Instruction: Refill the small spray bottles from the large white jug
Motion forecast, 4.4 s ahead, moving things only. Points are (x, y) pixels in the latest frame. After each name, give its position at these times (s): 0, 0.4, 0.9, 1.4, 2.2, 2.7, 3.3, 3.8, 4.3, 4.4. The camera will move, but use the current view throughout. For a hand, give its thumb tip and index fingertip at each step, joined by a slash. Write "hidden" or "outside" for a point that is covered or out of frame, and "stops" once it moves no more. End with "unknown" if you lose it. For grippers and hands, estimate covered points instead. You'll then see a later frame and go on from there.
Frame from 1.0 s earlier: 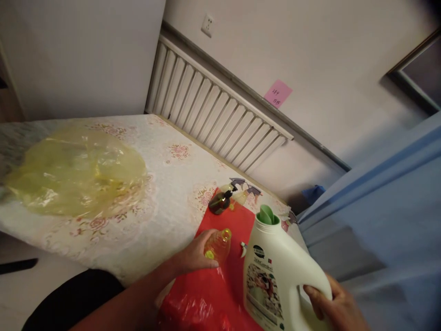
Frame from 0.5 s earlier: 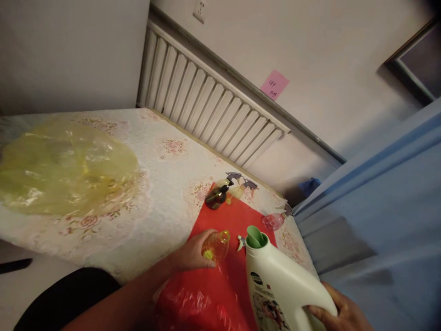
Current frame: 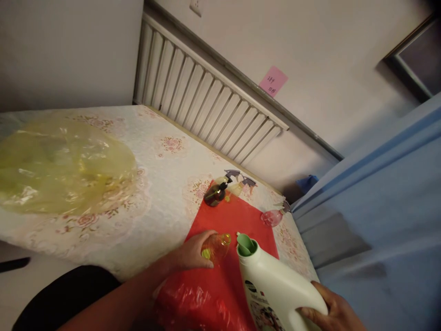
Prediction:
right hand: (299, 305)/(305, 309) (296, 309)/(300, 312) (293, 306)/(295, 308) (292, 302)/(296, 304) (295, 297)/(299, 297) (296, 294)/(300, 294) stops

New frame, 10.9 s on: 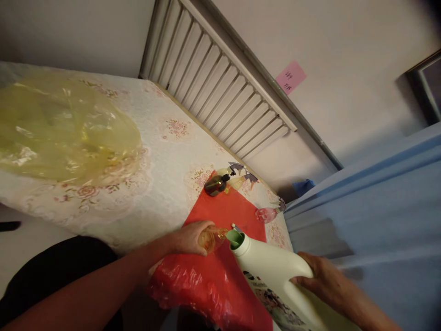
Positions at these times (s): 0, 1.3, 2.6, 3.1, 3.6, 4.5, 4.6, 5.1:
large white jug with green spout: (276, 275) (278, 276) (283, 280) stops

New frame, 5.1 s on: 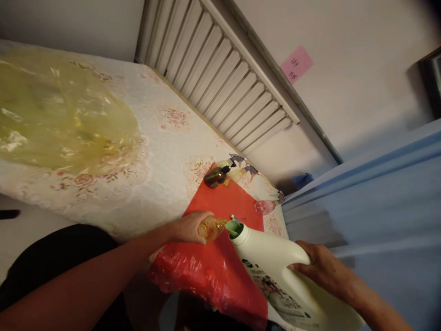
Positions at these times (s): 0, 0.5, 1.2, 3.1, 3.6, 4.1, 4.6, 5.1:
large white jug with green spout: (280, 268) (281, 267) (281, 268) (265, 211) (235, 201) (230, 201) (235, 203) (236, 204)
clear yellow spray bottle: (211, 228) (210, 228) (210, 228) (210, 228) (210, 227) (207, 228) (209, 228) (206, 236)
left hand: (204, 243)/(215, 217) (204, 243)/(216, 220) (204, 243)/(216, 219) (203, 242)/(215, 218) (204, 241)/(217, 216) (205, 242)/(212, 215) (211, 241)/(213, 216) (208, 250)/(208, 224)
right hand: (290, 265)/(287, 259) (290, 264)/(288, 259) (290, 264)/(288, 261) (279, 220)/(282, 220) (244, 213)/(246, 214) (240, 213)/(241, 212) (245, 225)/(252, 216) (236, 267)/(234, 257)

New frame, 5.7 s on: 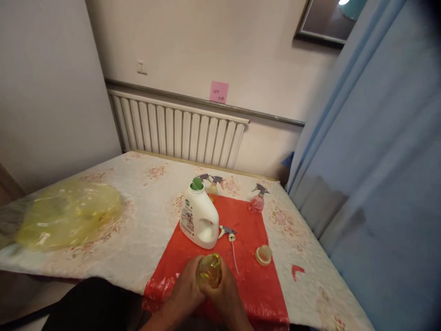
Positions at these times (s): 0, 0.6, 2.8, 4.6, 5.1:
clear yellow spray bottle: (209, 272) (232, 250) (209, 263) hidden (208, 265)
grey and pale green spray head with tube: (228, 234) (228, 234) (253, 213) (217, 250) (216, 251)
left hand: (213, 278)/(212, 262) (217, 269)/(215, 249) (213, 277)/(209, 250) unknown
right hand: (206, 284)/(211, 258) (228, 251)/(234, 238) (249, 214)/(250, 213) (218, 255)/(210, 248) (217, 257)/(211, 249)

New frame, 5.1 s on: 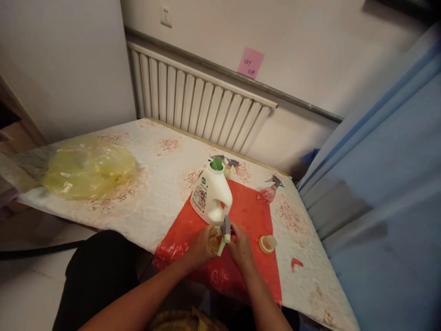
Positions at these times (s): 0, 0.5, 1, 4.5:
clear yellow spray bottle: (216, 241) (216, 242) (215, 241) (253, 185)
grey and pale green spray head with tube: (227, 231) (228, 232) (227, 232) (262, 173)
left hand: (222, 249)/(220, 229) (224, 248)/(221, 228) (218, 252)/(218, 228) (162, 241)/(175, 232)
right hand: (227, 237)/(222, 228) (221, 242)/(222, 226) (215, 247)/(217, 233) (243, 201)/(245, 200)

